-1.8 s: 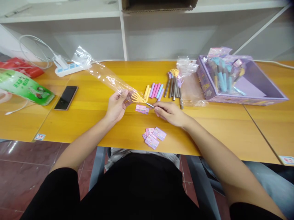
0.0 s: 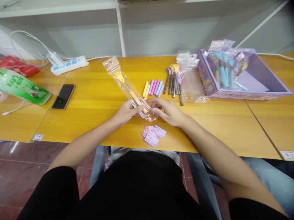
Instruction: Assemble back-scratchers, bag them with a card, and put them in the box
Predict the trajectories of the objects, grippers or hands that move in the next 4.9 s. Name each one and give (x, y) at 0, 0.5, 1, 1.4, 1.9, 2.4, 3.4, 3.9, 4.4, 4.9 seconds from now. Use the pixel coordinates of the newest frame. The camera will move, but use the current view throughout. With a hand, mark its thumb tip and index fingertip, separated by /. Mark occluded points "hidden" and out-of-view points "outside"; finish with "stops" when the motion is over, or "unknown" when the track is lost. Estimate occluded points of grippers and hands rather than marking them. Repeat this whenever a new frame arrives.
yellow back-scratcher with handle: (130, 92) (128, 91) (132, 91) (135, 90) (133, 94) (134, 96) (135, 145) (134, 146) stops
clear plastic bag: (128, 89) (126, 89) (129, 87) (132, 84) (128, 88) (129, 88) (135, 143) stops
pink and purple label card: (159, 131) (159, 131) (159, 131) (159, 131) (159, 131) (159, 131) (159, 131) (161, 129) (151, 121) (136, 110)
left hand: (147, 106)/(146, 104) (144, 102)/(143, 102) (148, 109)/(148, 110) (151, 121)/(149, 115) (150, 116)/(151, 114) (150, 118)/(150, 113) (134, 115)/(133, 117) (128, 115)/(130, 124) (124, 113)/(128, 126) (132, 119)/(133, 114)
right hand: (150, 111)/(147, 104) (150, 120)/(148, 116) (148, 115)/(146, 115) (146, 117)/(146, 109) (149, 116)/(152, 112) (148, 114)/(153, 119) (137, 175)/(140, 176) (161, 132)/(163, 126) (142, 134)/(133, 128) (136, 113)/(134, 111)

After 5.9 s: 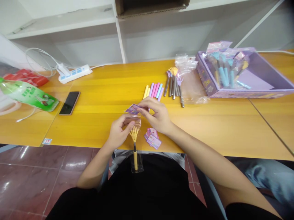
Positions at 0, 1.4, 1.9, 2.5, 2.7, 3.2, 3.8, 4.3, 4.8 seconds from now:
pink and purple label card: (134, 109) (133, 114) (133, 115) (133, 116) (133, 115) (133, 116) (134, 117) stops
left hand: (134, 123)/(136, 117) (132, 120)/(136, 117) (134, 120)/(136, 118) (133, 121)/(130, 111) (132, 123)/(126, 108) (136, 125)/(132, 111) (137, 125)/(132, 113) (135, 123)/(134, 114) (136, 124)/(137, 115)
right hand: (137, 109)/(135, 109) (137, 114)/(135, 111) (136, 116)/(133, 113) (141, 110)/(135, 115) (142, 111)/(134, 114) (144, 115)/(132, 110) (145, 119)/(131, 112) (146, 122)/(129, 112) (147, 118)/(131, 111)

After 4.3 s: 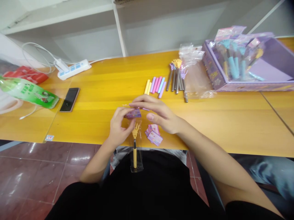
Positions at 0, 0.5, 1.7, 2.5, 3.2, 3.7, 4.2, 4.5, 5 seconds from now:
yellow back-scratcher with handle: (135, 145) (134, 145) (134, 146) (138, 132) (281, 1) (248, 54) stops
clear plastic bag: (135, 141) (135, 141) (134, 143) (131, 126) outside (249, 49) stops
pink and purple label card: (133, 114) (133, 116) (136, 115) (108, 103) outside (245, 26) stops
yellow handle grip: (147, 86) (147, 86) (147, 86) (147, 86) (147, 86) (147, 86) (147, 86) (144, 88) (141, 90)
telescopic metal rod with yellow claw: (178, 78) (178, 78) (178, 78) (178, 78) (178, 78) (178, 78) (178, 78) (180, 73) (184, 74)
left hand: (135, 120)/(134, 110) (136, 120)/(137, 111) (134, 119)/(130, 108) (121, 111)/(114, 107) (130, 125)/(129, 125) (134, 128)/(134, 127) (142, 92)/(146, 88) (142, 93)/(141, 92) (141, 94)/(141, 90)
right hand: (146, 118)/(128, 108) (147, 114)/(131, 107) (135, 119)/(139, 120) (136, 140)/(138, 133) (267, 24)/(266, 22) (209, 67)/(205, 69) (173, 82)/(178, 85) (176, 83)/(178, 86) (178, 81)/(180, 85)

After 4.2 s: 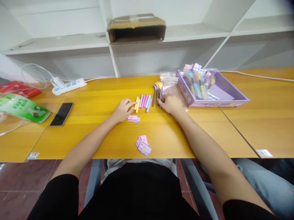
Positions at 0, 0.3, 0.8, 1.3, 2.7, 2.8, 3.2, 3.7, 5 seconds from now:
yellow handle grip: (136, 103) (135, 105) (133, 106) (123, 115) (140, 137) (140, 137) (140, 139) (142, 141) (146, 145)
telescopic metal rod with yellow claw: (160, 95) (161, 95) (164, 96) (178, 86) (174, 137) (174, 137) (179, 141) (177, 140) (173, 141)
left hand: (133, 107)/(137, 104) (134, 108)/(133, 108) (132, 109)/(133, 106) (118, 118)/(123, 116) (133, 140)/(138, 136) (132, 140)/(138, 136) (132, 141)/(138, 138) (133, 144)/(140, 140) (140, 149)/(146, 145)
right hand: (159, 100)/(163, 102) (160, 100)/(163, 103) (162, 99)/(164, 103) (178, 94)/(175, 104) (170, 134)/(169, 139) (171, 134)/(169, 139) (172, 137)/(170, 142) (172, 136)/(171, 143) (165, 140)/(165, 147)

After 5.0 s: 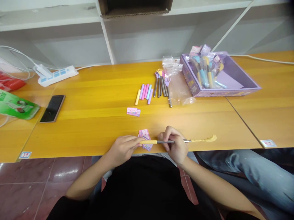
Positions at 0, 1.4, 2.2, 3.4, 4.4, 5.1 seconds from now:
yellow handle grip: (147, 142) (142, 140) (140, 138) (137, 145) (136, 145) (133, 141)
telescopic metal rod with yellow claw: (184, 141) (169, 134) (165, 133) (157, 146) (155, 147) (152, 139)
left hand: (140, 144)/(147, 141) (142, 142)/(141, 143) (140, 141)/(139, 142) (140, 146)/(138, 146) (139, 148)/(138, 147) (136, 143)/(134, 142)
right hand: (167, 135)/(167, 142) (181, 119)/(174, 132) (181, 120)/(177, 125) (162, 124)/(163, 135) (158, 129)/(156, 136) (157, 137)/(147, 132)

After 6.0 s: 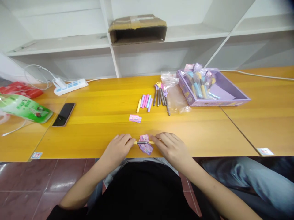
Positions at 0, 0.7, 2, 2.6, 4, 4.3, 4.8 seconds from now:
yellow handle grip: (133, 143) (131, 139) (96, 138) (96, 128) (129, 109) (128, 108) (120, 106)
telescopic metal rod with yellow claw: (148, 142) (146, 138) (158, 137) (155, 127) (140, 109) (139, 107) (139, 104)
left hand: (132, 144)/(134, 142) (128, 137)/(127, 141) (92, 136)/(93, 140) (95, 128)/(94, 131) (124, 111)/(125, 112) (124, 110)/(125, 111) (116, 108)/(117, 109)
right hand: (157, 142)/(150, 137) (160, 137)/(158, 138) (216, 136)/(215, 139) (214, 128)/(213, 131) (149, 110)/(153, 110) (149, 108)/(152, 108) (155, 105)/(158, 105)

